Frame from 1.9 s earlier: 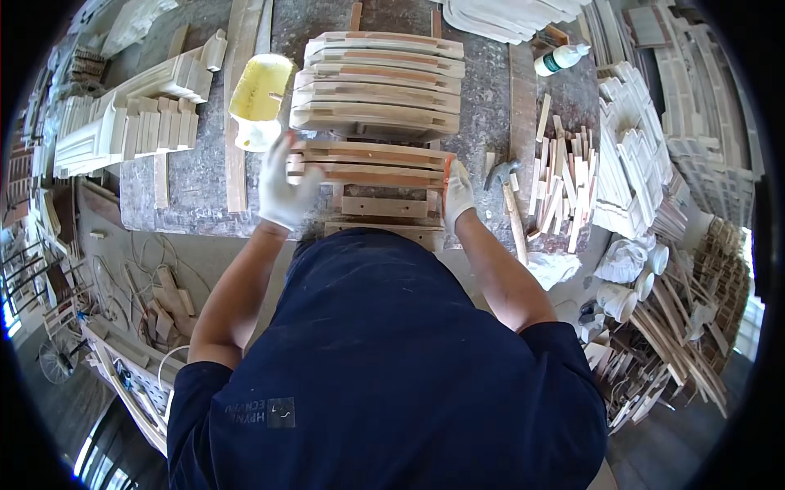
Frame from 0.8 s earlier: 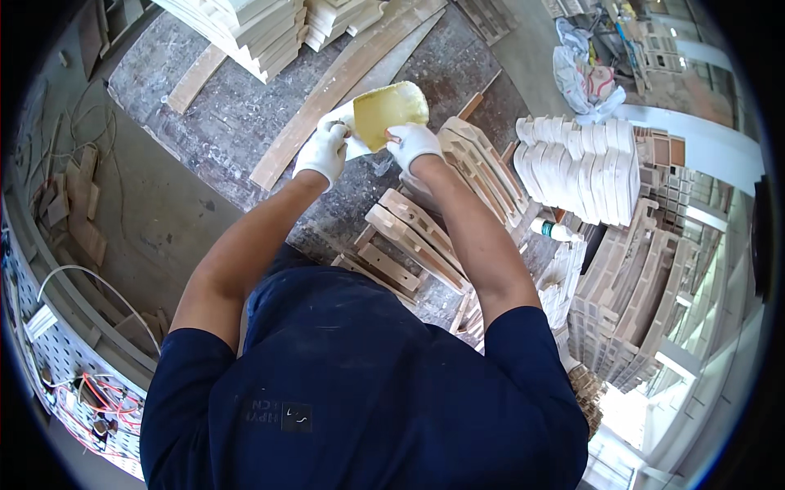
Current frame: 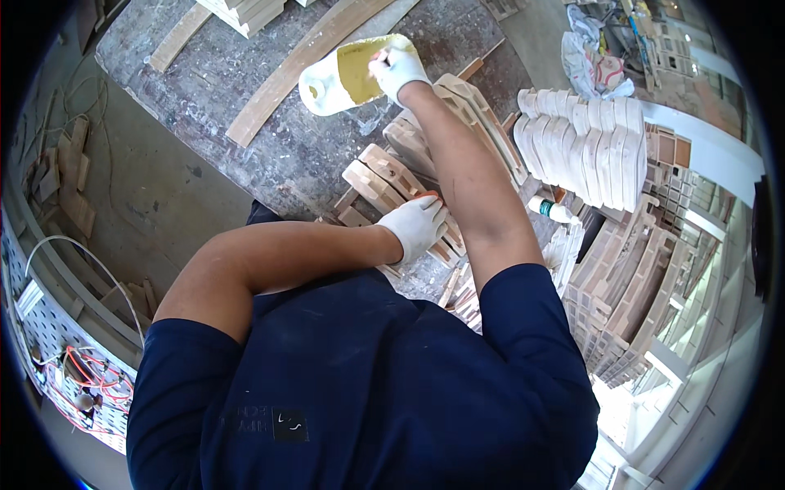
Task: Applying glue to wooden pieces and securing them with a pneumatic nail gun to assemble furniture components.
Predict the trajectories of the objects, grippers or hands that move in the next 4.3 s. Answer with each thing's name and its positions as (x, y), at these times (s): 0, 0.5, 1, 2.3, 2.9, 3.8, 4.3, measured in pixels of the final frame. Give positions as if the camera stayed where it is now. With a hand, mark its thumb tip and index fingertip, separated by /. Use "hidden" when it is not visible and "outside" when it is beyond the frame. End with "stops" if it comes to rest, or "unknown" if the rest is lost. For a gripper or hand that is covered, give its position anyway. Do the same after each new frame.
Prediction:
wooden-handled glue brush: (378, 61) (440, 138) (386, 139) (396, 152) (418, 153) (392, 184) (386, 180)
left hand: (431, 239)/(441, 226) (441, 228)/(444, 219) (444, 228)/(443, 220) (446, 229)/(445, 221) (445, 228)/(445, 220) (448, 225)/(448, 217) (434, 229)/(434, 222)
right hand: (384, 57)/(384, 55) (453, 129)/(449, 119) (380, 156)/(374, 153) (390, 153)/(389, 150) (422, 161)/(418, 155) (390, 191)/(387, 181) (370, 188)/(377, 186)

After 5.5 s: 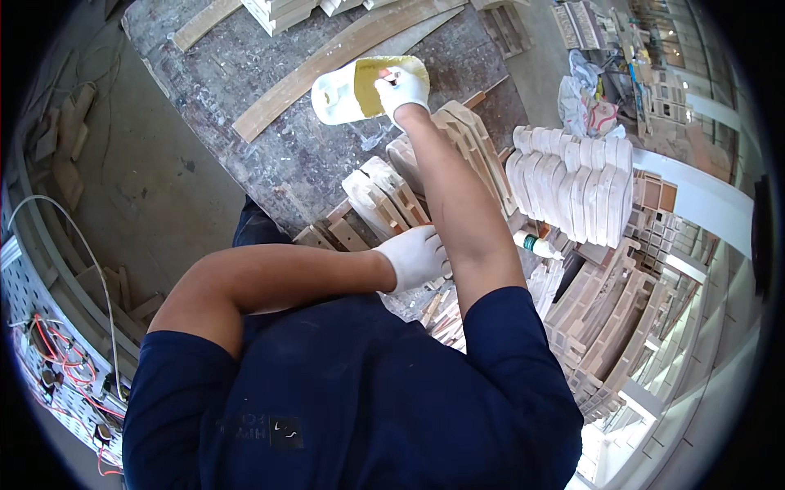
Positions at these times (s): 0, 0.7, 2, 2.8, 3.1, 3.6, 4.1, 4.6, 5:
wooden-handled glue brush: (388, 77) (454, 139) (474, 266) (423, 230) (423, 231) (430, 242) (458, 295) (389, 81) (393, 83)
left hand: (430, 261)/(447, 247) (339, 208)/(365, 146) (352, 203)/(398, 165) unknown
right hand: (378, 87)/(378, 83) (475, 141)/(471, 138) (464, 260)/(467, 253) (433, 237)/(440, 228) (420, 242)/(427, 237) (434, 260)/(436, 254) (449, 294)/(456, 290) (388, 88)/(386, 82) (396, 88)/(396, 87)

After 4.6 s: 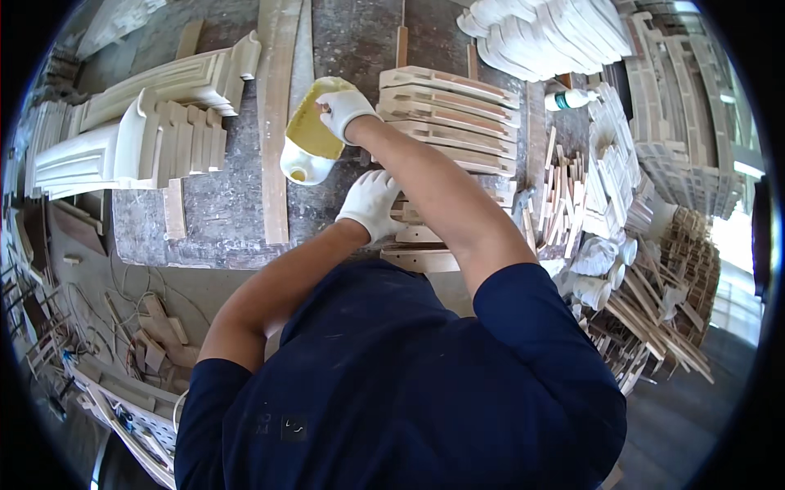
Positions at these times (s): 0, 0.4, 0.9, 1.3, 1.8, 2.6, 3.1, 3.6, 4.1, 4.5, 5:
wooden-handled glue brush: (324, 108) (327, 109) (490, 158) (516, 206) (525, 202) (501, 208) (449, 220) (519, 212) (530, 224) (455, 228) (455, 217)
left hand: (399, 217)/(402, 175) (400, 218)/(405, 176) (392, 220)/(399, 171) (384, 217)/(389, 168) (376, 218)/(381, 166) (380, 218)/(384, 168) (382, 216)/(387, 168) (384, 216)/(390, 170) (385, 217)/(389, 170) (388, 215)/(390, 169) (392, 217)/(394, 171)
right hand: (329, 114)/(324, 109) (332, 112)/(332, 109) (518, 159)/(515, 157) (523, 210)/(526, 202) (525, 208)/(525, 200) (507, 218)/(507, 208) (456, 227)/(459, 218) (519, 218)/(520, 209) (518, 225)/(520, 218) (464, 229)/(466, 217) (442, 226)/(442, 213)

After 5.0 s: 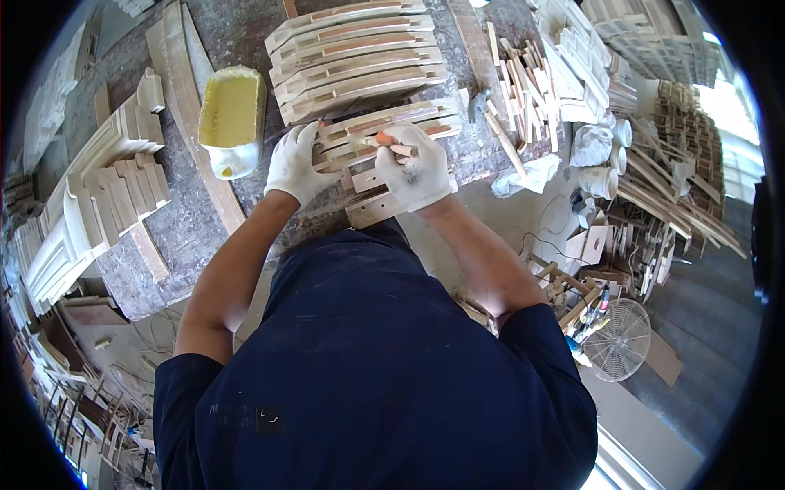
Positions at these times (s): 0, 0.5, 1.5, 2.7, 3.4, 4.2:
wooden-handled glue brush: (383, 145) (423, 163) (478, 144) (476, 146) (441, 163) (461, 156)
right hand: (373, 159)/(366, 145) (410, 174)/(406, 161) (454, 157)/(451, 144) (465, 151)/(466, 141) (444, 164)/(443, 152) (448, 166)/(451, 147)

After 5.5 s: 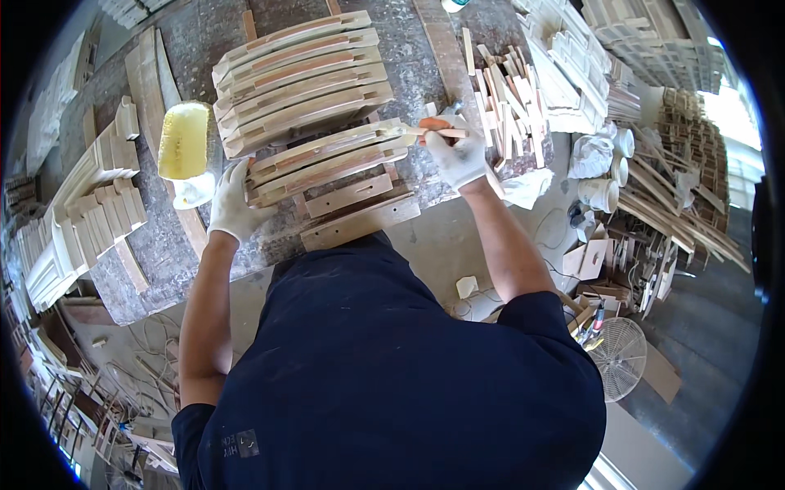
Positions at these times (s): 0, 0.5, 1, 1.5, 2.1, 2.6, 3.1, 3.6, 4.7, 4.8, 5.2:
wooden-handled glue brush: (429, 132) (437, 138) (360, 115) hidden hidden hidden hidden hidden hidden hidden hidden
long curved moulded wooden rail: (47, 255) (47, 255) (47, 255) (47, 255) (52, 287) (78, 303) (259, 34) (316, 141) (336, 130) (336, 130) (328, 130)
left hand: (269, 206)/(249, 159) (264, 206)/(242, 159) (262, 215)/(222, 175) (238, 248)/(223, 238) (169, 262)/(167, 254) (79, 289)/(86, 248) (194, 212)/(157, 163) (164, 193)/(169, 187) (203, 173)/(213, 165) (206, 176)/(216, 167) (207, 173)/(213, 159)
right hand: (447, 134)/(441, 120) (451, 145)/(445, 132) (377, 120)/(365, 105) (213, 153)/(210, 156) (67, 264)/(49, 241) (136, 270)/(101, 239) (335, 52)/(240, 9) (414, 128)/(381, 83) (381, 102)/(370, 41) (331, 109)/(320, 50) (298, 149)/(270, 103)

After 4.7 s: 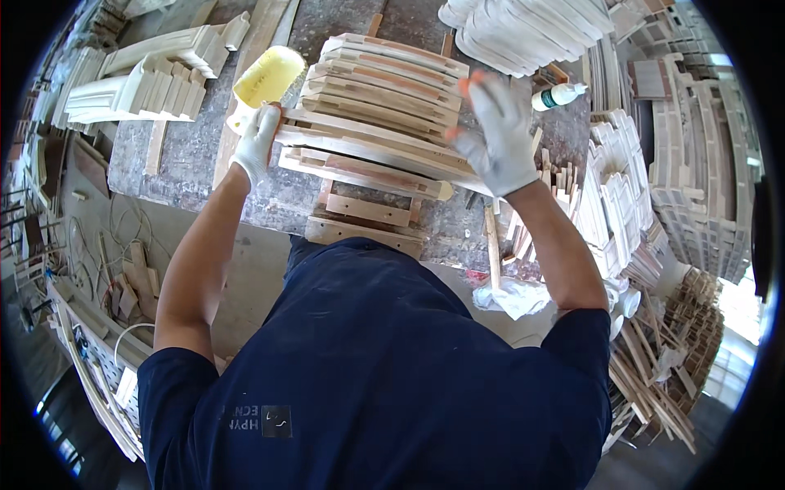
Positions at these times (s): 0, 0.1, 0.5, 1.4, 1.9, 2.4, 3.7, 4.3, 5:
long curved moulded wooden rail: (399, 145) (399, 144) (394, 137) (415, 151) (426, 159) stops
long curved moulded wooden rail: (108, 96) (108, 96) (108, 96) (86, 108) (119, 133) (344, 171) (419, 178) (421, 182) (419, 254)
left hand: (276, 107)/(287, 108) (277, 110)/(288, 112) (280, 107)/(291, 103) (150, 202)/(163, 194) (136, 139)/(128, 110) (210, 118)/(203, 79) (269, 121)/(272, 126) (271, 130)/(274, 128) (287, 214)/(298, 184)
right hand: (449, 137)/(469, 85) (410, 118)/(430, 69) (363, 136)/(366, 87) (131, 114)/(132, 78) (162, 138)/(91, 89) (459, 199)/(435, 151) (435, 212)/(441, 201) (403, 195)/(412, 183) (417, 215)/(422, 207)

